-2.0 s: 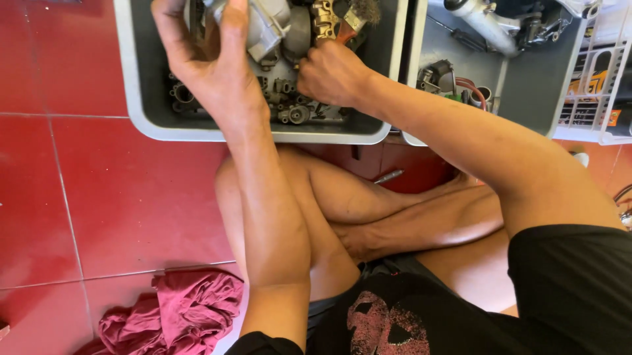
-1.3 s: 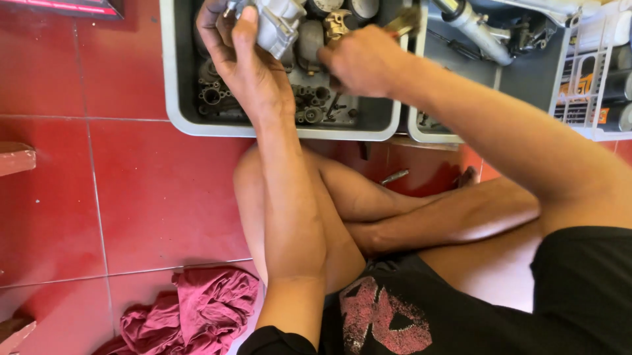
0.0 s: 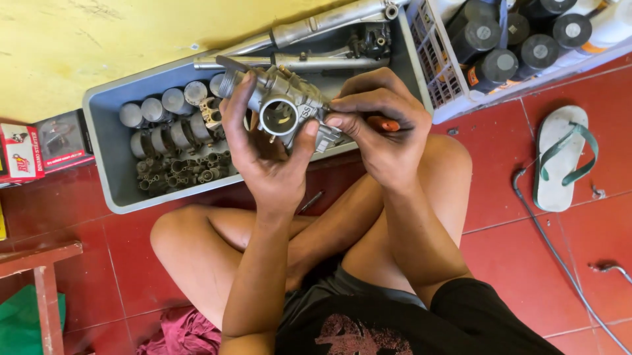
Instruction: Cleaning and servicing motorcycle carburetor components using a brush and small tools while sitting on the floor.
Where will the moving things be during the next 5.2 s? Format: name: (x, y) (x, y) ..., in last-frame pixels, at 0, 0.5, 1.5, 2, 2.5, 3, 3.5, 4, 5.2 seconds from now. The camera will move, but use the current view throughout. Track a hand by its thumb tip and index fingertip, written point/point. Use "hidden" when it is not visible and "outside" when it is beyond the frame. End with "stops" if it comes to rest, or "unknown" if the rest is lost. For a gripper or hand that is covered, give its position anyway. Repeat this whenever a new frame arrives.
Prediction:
silver metal carburetor: (284, 106) (277, 120) (253, 152) (230, 162) (125, 128) (155, 135) (180, 133) (172, 132) (214, 123)
orange-handled brush: (383, 124) (368, 149) (345, 153) (345, 137) (288, 118) (260, 109) (272, 139) (277, 144) (244, 116)
left hand: (315, 123)/(258, 80) (316, 132)/(260, 105) (295, 167)/(223, 188) (275, 169)/(172, 185) (100, 139)/(112, 113) (130, 135)/(137, 126) (154, 135)/(164, 121) (146, 133)/(156, 121) (227, 127)/(184, 116)
right hand: (326, 120)/(337, 107) (316, 129)/(326, 99) (300, 146)/(310, 136) (302, 127)/(310, 113) (243, 140)/(242, 135) (232, 149)/(241, 147) (248, 176)/(259, 179) (248, 179)/(260, 180) (223, 120)/(220, 114)

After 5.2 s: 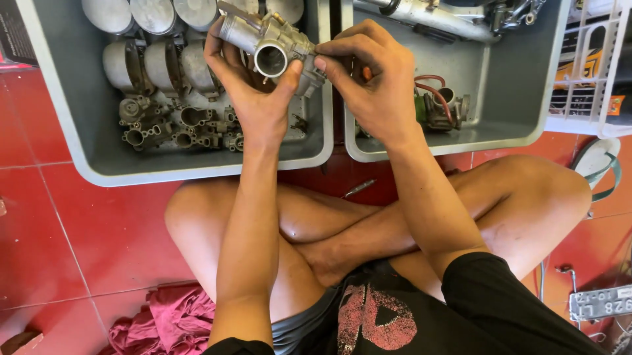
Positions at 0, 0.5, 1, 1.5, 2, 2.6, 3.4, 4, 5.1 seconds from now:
silver metal carburetor: (276, 51) (274, 52) (270, 51) (212, 51) (223, 65) (262, 79) (348, 111) (531, 139) (444, 153)
orange-handled brush: (366, 73) (361, 74) (367, 75) (374, 76) (304, 96) (374, 104) (509, 127) (620, 195) (536, 180)
left hand: (297, 66)/(220, 22) (297, 66)/(221, 24) (293, 67)/(219, 25) (187, 68)/(194, 15) (157, 63)/(207, 14) (219, 78)/(257, 13) (306, 84)/(359, 62) (476, 168)/(459, 37) (447, 179)/(409, 118)
right hand: (317, 64)/(321, 53) (312, 68)/(320, 58) (307, 66)/(315, 51) (373, 44)/(353, 31) (307, 102)/(311, 68) (359, 113)/(372, 87) (481, 111)/(476, 114) (526, 229)/(593, 142) (494, 165)/(534, 149)

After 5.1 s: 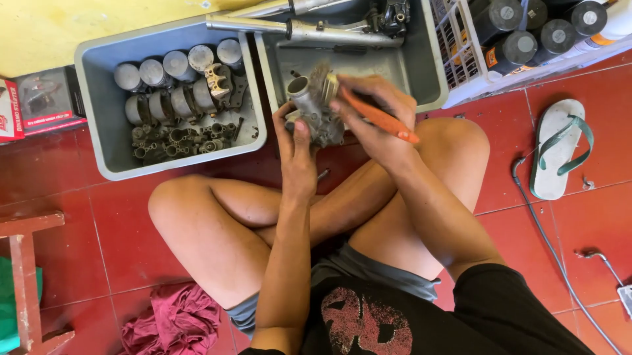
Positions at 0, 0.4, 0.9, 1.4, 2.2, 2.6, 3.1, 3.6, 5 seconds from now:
silver metal carburetor: (314, 111) (300, 116) (305, 118) (303, 123) (299, 110) (284, 148) (297, 88) (292, 95) (286, 98)
orange-handled brush: (363, 108) (348, 130) (369, 104) (371, 111) (389, 96) (401, 92) (362, 72) (344, 102) (350, 78)
left hand: (300, 117)/(297, 100) (295, 125)/(288, 108) (300, 125)/(295, 107) (295, 134)/(293, 111) (273, 108)/(306, 89) (258, 136)/(294, 128) (273, 89)/(286, 74) (289, 100)/(285, 75) (278, 105)/(282, 91)
right hand: (332, 105)/(340, 85) (318, 124)/(322, 114) (339, 111)/(339, 100) (339, 115)/(341, 108) (357, 90)/(364, 85) (364, 83)/(372, 77) (324, 80)/(331, 68) (313, 106)/(315, 96) (323, 79)/(321, 63)

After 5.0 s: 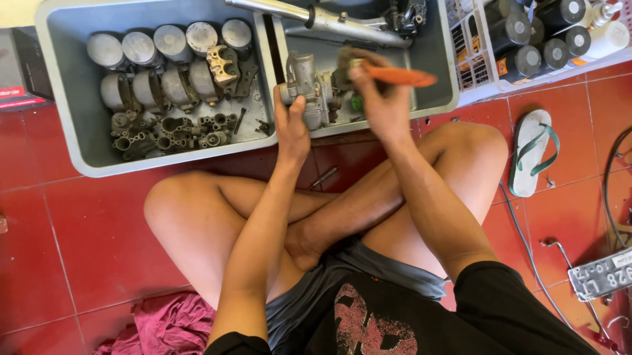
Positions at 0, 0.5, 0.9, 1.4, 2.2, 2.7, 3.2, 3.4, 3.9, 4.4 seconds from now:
silver metal carburetor: (305, 93) (324, 93) (329, 96) (333, 94) (339, 94) (302, 82) (309, 88) (323, 94) (326, 94) (260, 91)
orange-handled brush: (385, 75) (370, 100) (371, 87) (360, 98) (358, 89) (367, 97) (358, 98) (354, 72) (363, 70) (293, 68)
left hand: (299, 99)/(299, 85) (328, 106)/(312, 82) (341, 114)/(313, 85) (348, 117)/(326, 80) (347, 114)/(334, 82) (317, 85)/(289, 76) (309, 93)/(296, 79) (330, 102)/(306, 82) (324, 102)/(308, 81) (249, 98)/(241, 82)
right hand: (357, 75)/(354, 58) (341, 102)/(343, 90) (346, 93)/(350, 72) (336, 94)/(339, 88) (340, 96)/(349, 92) (329, 110)/(335, 103) (330, 103)/(336, 98) (337, 90)/(345, 83) (341, 78)/(345, 65) (291, 122)/(280, 61)

